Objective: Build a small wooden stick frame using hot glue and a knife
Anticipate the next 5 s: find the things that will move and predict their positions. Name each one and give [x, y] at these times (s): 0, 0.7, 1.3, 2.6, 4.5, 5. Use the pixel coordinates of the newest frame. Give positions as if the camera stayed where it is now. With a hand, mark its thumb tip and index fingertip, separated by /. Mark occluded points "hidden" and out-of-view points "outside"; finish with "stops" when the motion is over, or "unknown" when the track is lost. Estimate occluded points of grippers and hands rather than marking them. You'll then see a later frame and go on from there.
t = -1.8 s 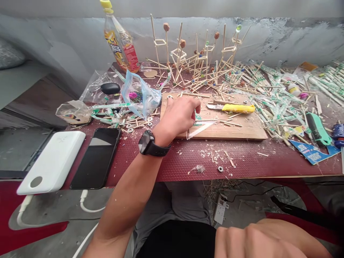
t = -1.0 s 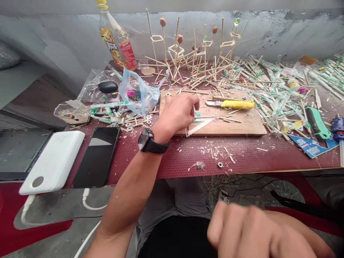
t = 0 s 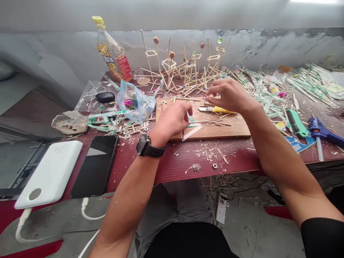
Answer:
left hand: [183, 121]/[191, 119] [183, 119]/[191, 113] [178, 117]/[187, 112] [180, 122]/[185, 126] [240, 78]/[218, 92] [234, 81]/[215, 85]
right hand: [204, 98]/[206, 102] [197, 110]/[199, 111] [191, 127]/[195, 128] [212, 60]/[204, 99] unknown

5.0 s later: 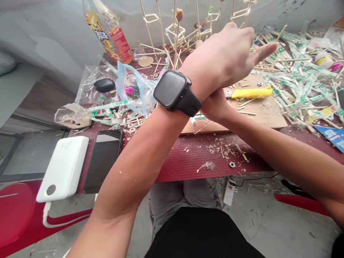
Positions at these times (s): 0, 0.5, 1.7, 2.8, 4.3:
short thin wooden stick: hidden hidden hidden [205, 95] [216, 99]
left hand: [275, 47]/[239, 58] outside/[265, 32] [196, 94]/[198, 103] [206, 96]/[204, 104] [214, 99]/[213, 105]

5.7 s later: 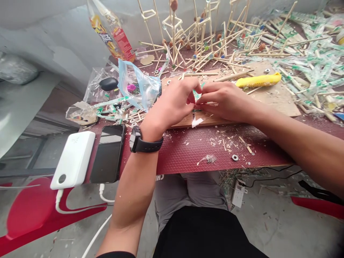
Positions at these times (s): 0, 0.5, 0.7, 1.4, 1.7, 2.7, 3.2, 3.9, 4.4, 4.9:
wooden-handled carving knife: [232, 77] [232, 77] [232, 77] [231, 78] [223, 76] [218, 67] [221, 68] [222, 69] [221, 67] [224, 68]
short thin wooden stick: [196, 108] [198, 106] [198, 107] [204, 107] stops
left hand: [189, 103]/[203, 97] [189, 103]/[201, 106] [190, 105]/[199, 111] [194, 108]/[198, 112] [195, 107]/[198, 111] [193, 109]/[200, 113] [194, 108]/[200, 112] [192, 108]/[199, 114] [195, 108]/[200, 112] [195, 108]/[200, 112]
right hand: [198, 105]/[200, 112] [202, 111]/[203, 110] [203, 110]/[202, 112] [217, 83]/[215, 81] [218, 77]/[220, 80] [215, 37]/[220, 77] [248, 1]/[222, 82] outside/[224, 82] outside/[222, 83] outside/[220, 84]

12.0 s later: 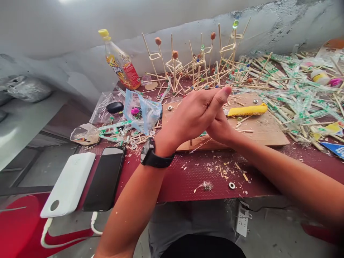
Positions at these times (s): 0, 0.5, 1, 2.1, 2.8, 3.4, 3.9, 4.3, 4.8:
wooden-handled carving knife: hidden [252, 83] [261, 76] hidden hidden hidden [224, 106] stops
short thin wooden stick: hidden [212, 102] [209, 111] [205, 104] [201, 106] [199, 105] [198, 100] [202, 103] [201, 110]

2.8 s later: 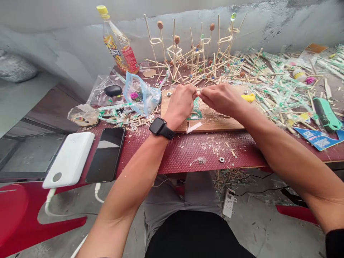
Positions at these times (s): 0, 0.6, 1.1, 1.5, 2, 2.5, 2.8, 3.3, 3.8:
wooden-handled carving knife: hidden hidden [218, 94] [218, 96] [217, 97] [216, 98] [220, 83] [219, 83] [210, 93]
short thin wooden stick: [198, 92] [196, 91] [195, 86] [200, 88] [198, 96] [196, 118] stops
left hand: [194, 94]/[194, 103] [192, 91]/[195, 100] [192, 88]/[196, 95] [194, 91]/[198, 93] [195, 98]/[198, 100] [186, 113]/[191, 116] [184, 110]/[195, 111] [185, 114]/[197, 112] [185, 114]/[194, 109]
right hand: [200, 96]/[208, 103] [201, 94]/[203, 102] [221, 71]/[218, 79] [205, 91]/[203, 93] [207, 88]/[206, 94] [213, 95]/[212, 96] [212, 85]/[212, 88] [218, 63]/[214, 69] [193, 95]/[199, 97]

